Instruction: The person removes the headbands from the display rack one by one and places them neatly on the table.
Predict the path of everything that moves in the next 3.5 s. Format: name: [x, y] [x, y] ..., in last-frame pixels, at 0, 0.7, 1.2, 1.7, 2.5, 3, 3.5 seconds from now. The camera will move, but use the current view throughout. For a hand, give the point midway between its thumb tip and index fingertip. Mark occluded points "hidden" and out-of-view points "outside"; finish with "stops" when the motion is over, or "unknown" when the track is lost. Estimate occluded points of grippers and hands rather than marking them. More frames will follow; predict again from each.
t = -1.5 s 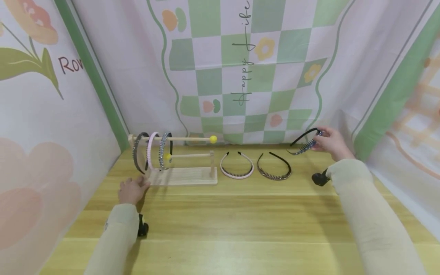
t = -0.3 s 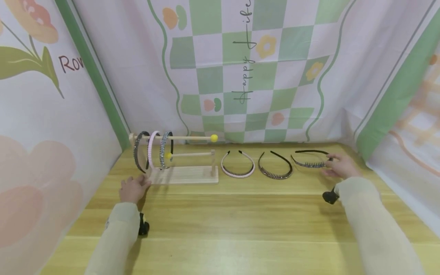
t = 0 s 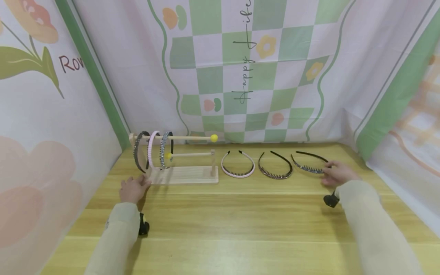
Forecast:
right hand: [332, 169] [329, 178] [331, 178] [333, 166] [305, 120] [273, 105] [245, 99]

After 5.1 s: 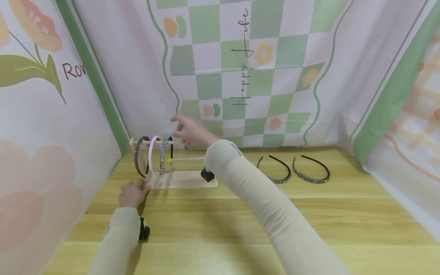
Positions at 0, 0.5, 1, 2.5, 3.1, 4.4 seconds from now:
black headband with silver beads: [165, 154] [165, 154] [164, 155] [175, 142] [190, 133] [224, 132]
right hand: [180, 127] [172, 138] [169, 145] [180, 130] [197, 123] [232, 122]

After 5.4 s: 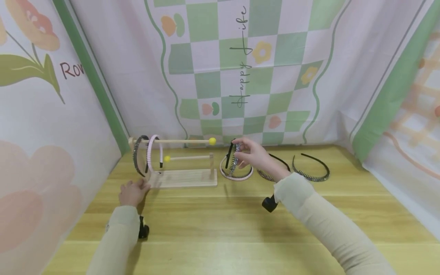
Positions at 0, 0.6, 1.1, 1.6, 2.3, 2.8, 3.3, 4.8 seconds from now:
black headband with silver beads: [233, 159] [236, 174] [237, 181] [240, 186] [243, 196] [246, 205] [246, 206] [244, 209]
right hand: [242, 148] [246, 164] [252, 174] [258, 182] [264, 202] [264, 215] [256, 219] [246, 180]

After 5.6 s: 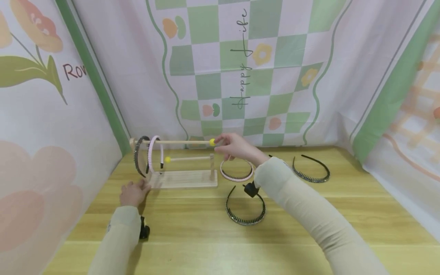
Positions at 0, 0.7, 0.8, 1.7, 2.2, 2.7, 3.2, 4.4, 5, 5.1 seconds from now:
pink headband with black teeth: [155, 155] [155, 155] [155, 155] [155, 155] [154, 156] [153, 158] [155, 155] [163, 144] [174, 139] [177, 138]
right hand: [223, 147] [198, 128] [193, 127] [165, 139] [158, 146] [156, 146] [158, 147] [168, 136] [180, 130] [183, 129]

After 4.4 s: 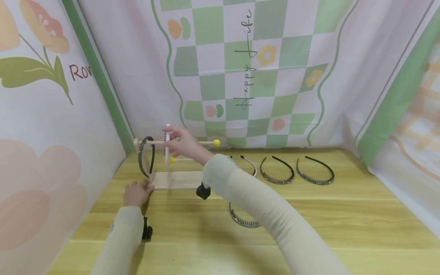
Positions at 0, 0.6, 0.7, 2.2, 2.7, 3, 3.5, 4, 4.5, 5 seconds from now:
pink headband with black teeth: [167, 144] [177, 139] [180, 138] [219, 129] [235, 130] [242, 133] [253, 141] [261, 154] [270, 163] [281, 171]
right hand: [172, 136] [184, 131] [187, 130] [230, 120] [247, 121] [254, 123] [266, 132] [275, 145] [283, 155] [293, 165]

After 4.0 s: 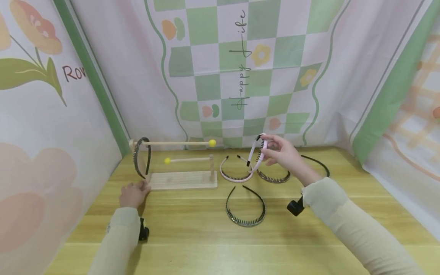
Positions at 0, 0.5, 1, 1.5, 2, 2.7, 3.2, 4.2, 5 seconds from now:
pink headband with black teeth: [257, 154] [266, 162] [277, 170] [285, 178] [294, 186] [292, 200] [293, 207] stops
right hand: [270, 144] [279, 154] [289, 163] [298, 173] [310, 187] [309, 212] [302, 222] [298, 211] [281, 178]

